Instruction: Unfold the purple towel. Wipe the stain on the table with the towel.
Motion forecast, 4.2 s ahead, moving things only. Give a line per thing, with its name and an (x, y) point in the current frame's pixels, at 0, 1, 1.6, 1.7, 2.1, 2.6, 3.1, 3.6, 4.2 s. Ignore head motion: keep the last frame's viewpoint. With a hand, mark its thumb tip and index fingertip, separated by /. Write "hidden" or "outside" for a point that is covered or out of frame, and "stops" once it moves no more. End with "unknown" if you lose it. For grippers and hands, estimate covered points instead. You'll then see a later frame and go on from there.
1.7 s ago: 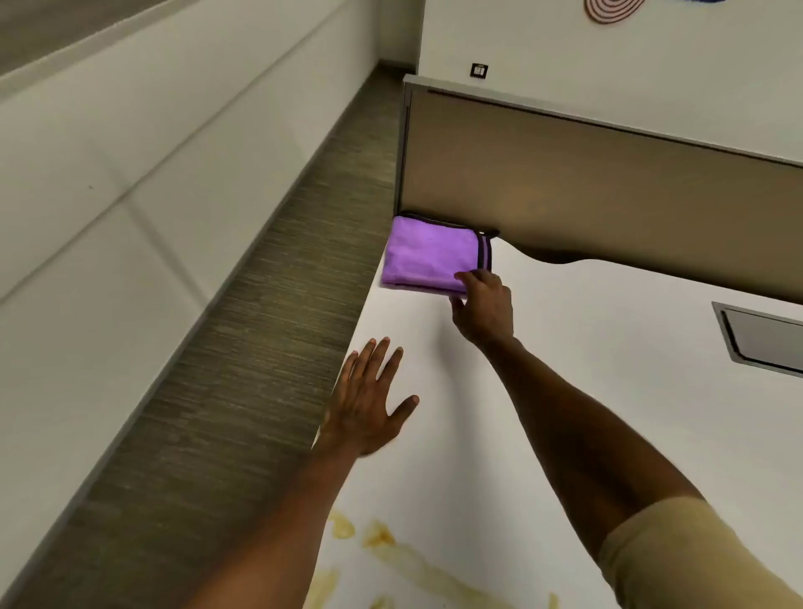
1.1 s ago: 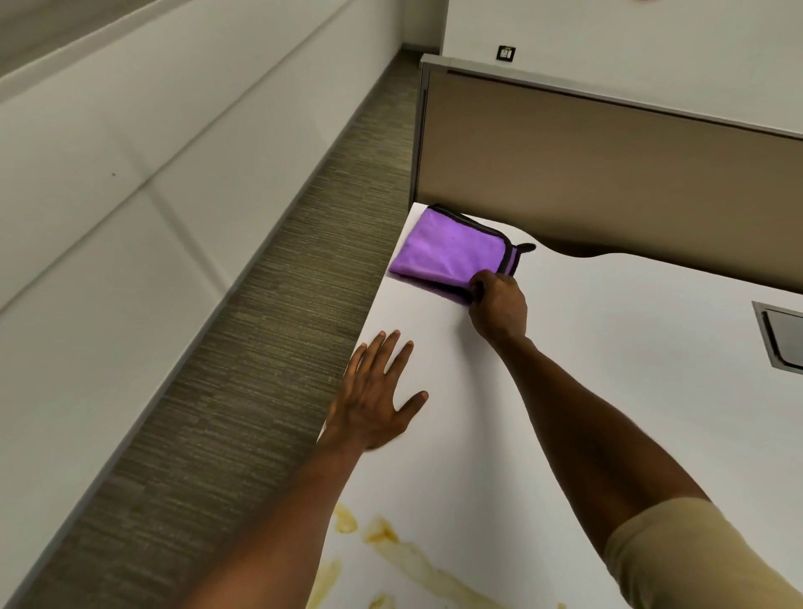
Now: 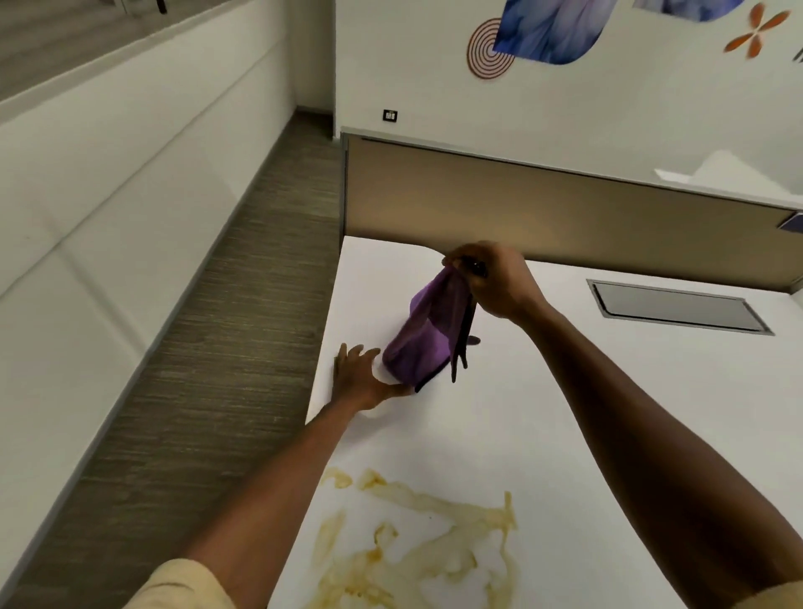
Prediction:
purple towel with black trim: (434, 326) (519, 348) (515, 350) (526, 363) (490, 435) (499, 486) (494, 484) (499, 498) (491, 493)
left hand: (418, 388)/(381, 351) (421, 371)/(427, 369) (416, 307)/(432, 306) (421, 331)/(434, 330) (379, 422)/(399, 423) (393, 433)/(411, 432) (342, 432)/(348, 412) (357, 426)/(356, 395) (358, 422)/(359, 392)
right hand: (462, 262)/(447, 263) (601, 263)/(591, 260) (647, 365)/(633, 355) (644, 399)/(629, 387) (587, 536)/(575, 528) outside (496, 522)/(485, 480) (490, 548)/(499, 503) (470, 513)/(475, 469)

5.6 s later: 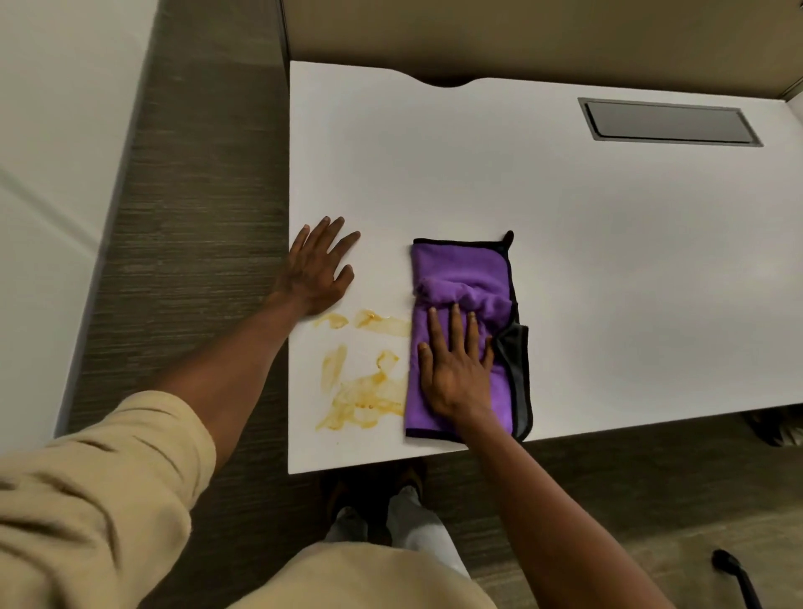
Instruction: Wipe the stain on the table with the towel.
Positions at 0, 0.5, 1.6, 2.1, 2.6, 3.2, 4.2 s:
purple towel with black trim: (465, 337) (472, 336) (452, 337) (428, 319) (435, 328) (410, 364) (396, 363)
right hand: (426, 347)/(439, 312) (434, 357)/(445, 317) (412, 381)/(419, 336) (386, 344)/(392, 307) (398, 350)/(406, 313) (371, 410)/(384, 365) (350, 417)/(367, 371)

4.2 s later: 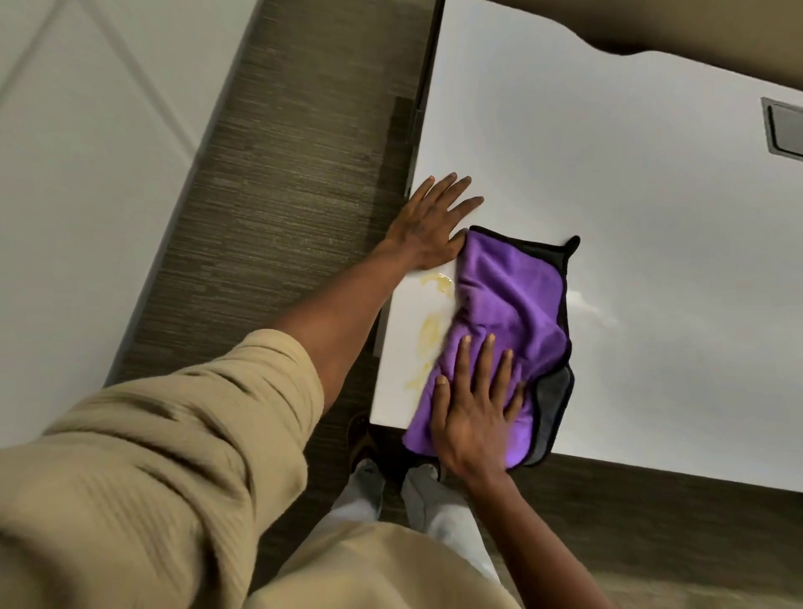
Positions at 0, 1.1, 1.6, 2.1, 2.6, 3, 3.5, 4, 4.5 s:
purple towel with black trim: (501, 344) (496, 309) (494, 294) (485, 289) (493, 296) (508, 320) (529, 358) (473, 339) (566, 347)
left hand: (463, 232)/(475, 198) (464, 229)/(473, 198) (459, 227)/(471, 188) (456, 223)/(469, 181) (450, 217)/(466, 167) (472, 239)/(474, 189) (484, 259)/(493, 213) (478, 252)/(479, 199) (480, 267)/(490, 214)
right hand: (439, 385)/(466, 344) (441, 330)/(464, 288) (436, 307)/(449, 271) (429, 293)/(444, 261) (447, 296)/(464, 262) (474, 347)/(477, 311) (499, 379)/(504, 344) (413, 358)/(428, 323) (536, 330)/(558, 309)

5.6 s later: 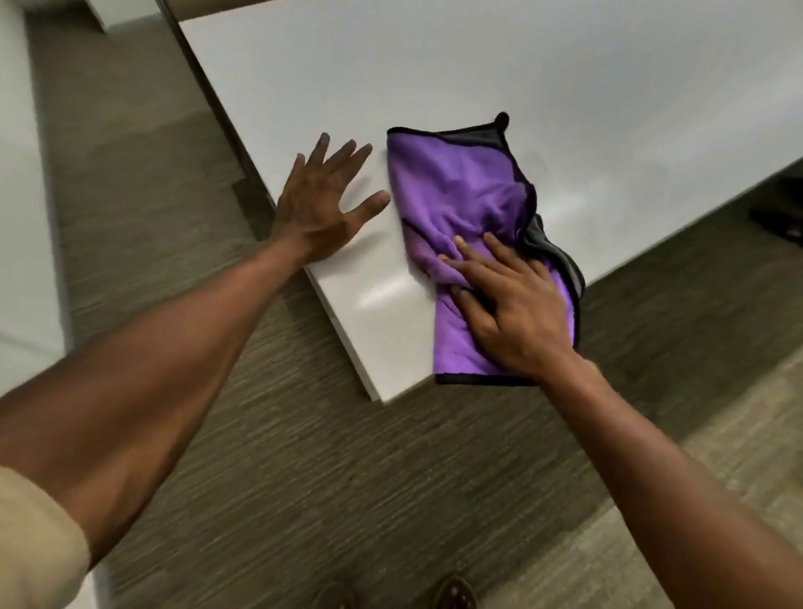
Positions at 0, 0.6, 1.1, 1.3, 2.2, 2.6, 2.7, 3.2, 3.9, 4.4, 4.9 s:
purple towel with black trim: (487, 249) (477, 276) (471, 289) (466, 296) (431, 314) (429, 317) (427, 319) (421, 321) (401, 310) (402, 309) (395, 324)
left hand: (384, 199)/(366, 152) (382, 238)/(394, 192) (370, 253)/(385, 192) (375, 248)/(383, 189) (375, 246)/(372, 175) (376, 244)/(373, 174) (375, 244)/(372, 174) (376, 246)/(374, 175) (373, 243)/(374, 176) (367, 246)/(369, 169) (371, 242)/(369, 168)
right hand: (458, 286)/(451, 252) (490, 333)/(490, 288) (461, 354)/(464, 304) (452, 359)/(465, 308) (420, 386)/(418, 334) (389, 399)/(411, 343) (388, 399)/(406, 346) (386, 402)/(403, 352) (363, 371)/(372, 336) (356, 365)/(367, 348) (348, 378)/(368, 363)

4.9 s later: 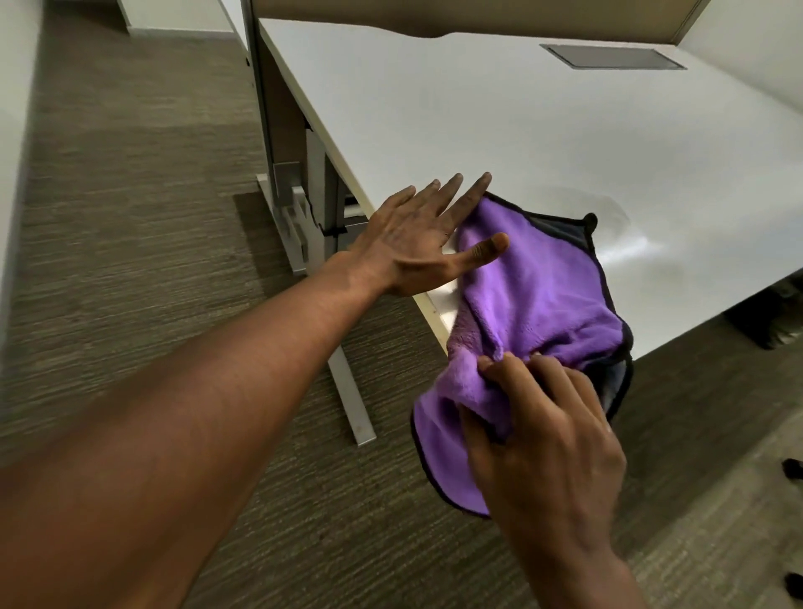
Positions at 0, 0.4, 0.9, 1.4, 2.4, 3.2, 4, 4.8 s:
purple towel with black trim: (527, 337) (509, 319) (517, 347) (509, 324) (496, 300) (565, 322) (537, 259) (527, 209)
left hand: (498, 245)/(487, 174) (496, 223)/(481, 164) (492, 211)/(476, 159) (495, 202)/(475, 159) (494, 186)/(474, 153) (497, 227)/(476, 172) (501, 194)/(472, 144) (500, 190)/(467, 136)
right hand: (453, 396)/(486, 379) (427, 302)/(454, 314) (455, 395)/(483, 373) (435, 347)/(456, 290) (399, 305)/(435, 232) (536, 296)/(553, 242) (488, 219)/(500, 183) (478, 195)/(478, 159)

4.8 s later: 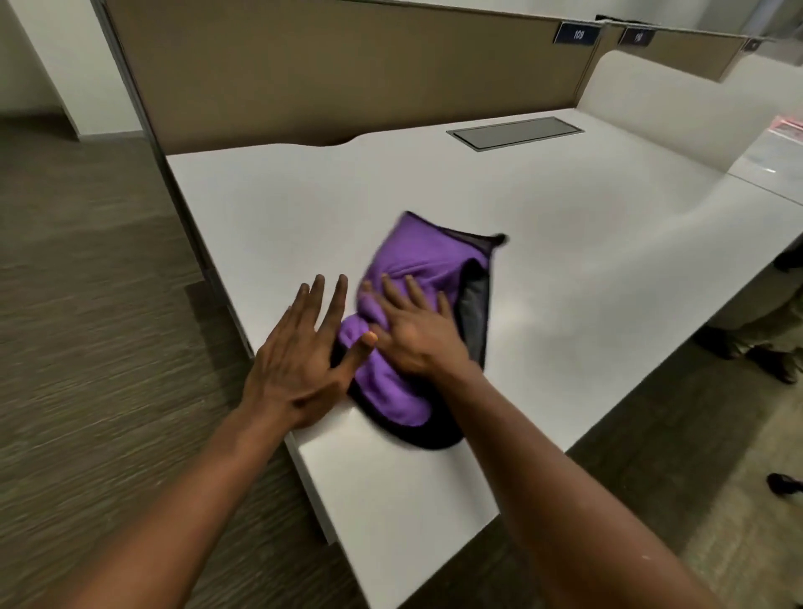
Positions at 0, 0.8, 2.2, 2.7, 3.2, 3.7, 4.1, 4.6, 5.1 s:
purple towel with black trim: (420, 324) (573, 366) (403, 356) (407, 479) (396, 446) (400, 462) (395, 484) (435, 388) (453, 416)
left hand: (368, 337)/(342, 276) (367, 336)/(344, 278) (362, 328)/(334, 275) (357, 327)/(331, 277) (348, 312)/(326, 270) (349, 313)/(331, 273) (357, 323)/(341, 285) (367, 329)/(343, 286) (361, 326)/(336, 282)
right hand: (369, 320)/(368, 281) (558, 383)/(543, 330) (382, 371)/(362, 329) (350, 606)/(351, 498) (310, 486)/(314, 406) (319, 505)/(330, 415) (326, 546)/(345, 443) (385, 362)/(402, 317) (426, 399)/(429, 343)

